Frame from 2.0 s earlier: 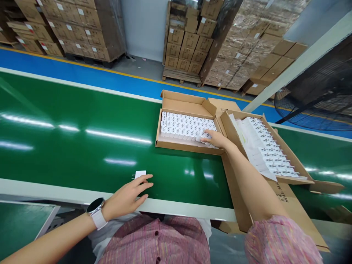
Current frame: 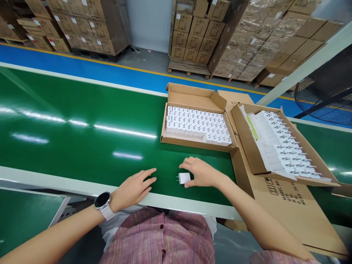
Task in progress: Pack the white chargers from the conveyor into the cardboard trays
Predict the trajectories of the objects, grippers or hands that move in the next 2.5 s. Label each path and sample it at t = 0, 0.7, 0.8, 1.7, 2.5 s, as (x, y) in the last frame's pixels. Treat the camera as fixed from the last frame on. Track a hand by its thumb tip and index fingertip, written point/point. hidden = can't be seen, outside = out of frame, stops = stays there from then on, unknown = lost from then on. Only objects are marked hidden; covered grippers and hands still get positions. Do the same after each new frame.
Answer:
white charger: (184, 178) (202, 167) (201, 164) hidden hidden
left hand: (148, 187)/(157, 182) (149, 189)/(157, 186) (149, 189)/(158, 186) (147, 186)/(156, 184) (156, 183)/(163, 182)
right hand: (186, 185)/(181, 172) (208, 172)/(196, 163) (205, 170)/(195, 161) (216, 149)/(215, 148) (212, 148)/(213, 153)

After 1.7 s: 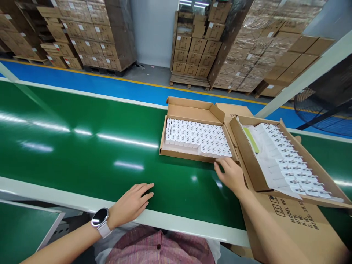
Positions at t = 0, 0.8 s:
left hand: (145, 201)/(154, 198) (154, 198)/(161, 196)

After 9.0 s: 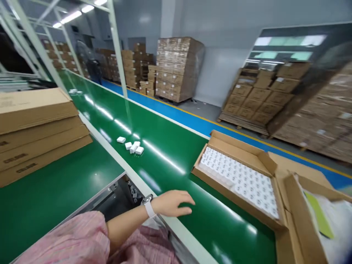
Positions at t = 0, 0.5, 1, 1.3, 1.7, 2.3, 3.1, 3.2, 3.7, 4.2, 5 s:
white charger: (121, 139) (121, 139) (121, 139) (121, 139) (121, 139) (121, 139) (121, 139) (121, 139) (143, 169) (188, 203) (190, 207)
white charger: (136, 144) (155, 161) (173, 177) (187, 189) (194, 193) (205, 202) (206, 207) (206, 207) (217, 218) (202, 206) (212, 208)
white charger: (129, 145) (149, 163) (172, 184) (188, 198) (183, 185) (188, 193) (194, 203) (197, 207) (208, 219) (194, 210) (196, 200)
white charger: (133, 149) (156, 172) (180, 196) (188, 214) (196, 224) (196, 224) (227, 251) (227, 238) (233, 234) (215, 224) (214, 223)
white charger: (140, 150) (161, 169) (184, 188) (197, 207) (212, 208) (218, 214) (213, 216) (213, 216) (225, 227) (208, 215) (213, 216)
left hand: (190, 213)/(194, 208) (149, 153)/(141, 146) (181, 203)/(184, 187) (185, 214)/(189, 199) (180, 191)/(182, 187) (203, 207)/(203, 202) (193, 214)/(202, 201) (198, 218)/(206, 206) (146, 169)/(149, 163) (188, 220)/(198, 199) (199, 192)/(198, 204)

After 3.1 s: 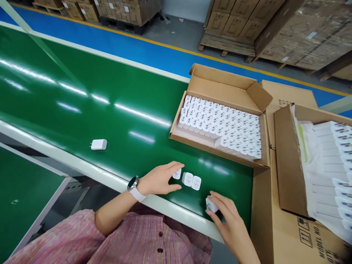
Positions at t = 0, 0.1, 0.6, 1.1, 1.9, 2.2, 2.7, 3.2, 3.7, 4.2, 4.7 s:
white charger: (99, 144) (99, 144) (112, 149) (170, 176) (171, 189) (173, 182) (185, 198) (185, 196) (188, 161) hidden hidden
white charger: (188, 179) (188, 179) (202, 186) (185, 181) (196, 184) (188, 187) (194, 194) (194, 193) (211, 163) hidden hidden
white charger: (177, 173) (181, 175) (193, 181) (178, 177) (178, 175) (180, 182) (190, 194) (190, 192) (192, 159) hidden hidden
white charger: (212, 205) (212, 195) (217, 192) (200, 189) (199, 193) (200, 194) (202, 196) (202, 195) (224, 170) hidden hidden
white charger: (196, 183) (196, 183) (210, 189) (192, 185) (197, 188) (194, 191) (198, 195) (198, 194) (218, 166) hidden hidden
left hand: (177, 186)/(185, 169) (183, 187)/(190, 172) (112, 155)/(115, 143) (174, 189)/(181, 167) (178, 173)/(180, 178) (177, 194)/(180, 173) (190, 206)/(197, 180) (187, 204)/(192, 181) (191, 171)/(192, 156) (201, 140)/(206, 131) (195, 132)/(192, 127)
right hand: (210, 212)/(205, 201) (209, 202)/(209, 188) (202, 193)/(205, 179) (188, 190)/(190, 177) (197, 191)/(194, 182) (184, 192)/(185, 179) (190, 202)/(192, 188) (189, 200)/(191, 186) (209, 169)/(211, 156) (211, 143)/(209, 134) (217, 146)/(215, 136)

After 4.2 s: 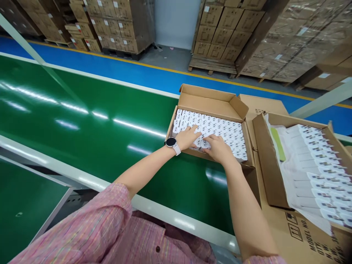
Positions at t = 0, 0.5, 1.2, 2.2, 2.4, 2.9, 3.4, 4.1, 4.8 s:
left hand: (194, 147)/(198, 139) (187, 140)/(185, 136) (202, 149)/(204, 144) (181, 141)/(180, 138) (183, 144)/(185, 137) (168, 140)/(170, 139) (171, 144)/(174, 146) stops
right hand: (204, 149)/(201, 142) (209, 152)/(207, 143) (216, 150)/(215, 142) (208, 149)/(207, 145) (210, 148)/(212, 142) (219, 159)/(219, 155) (211, 158)/(212, 157) stops

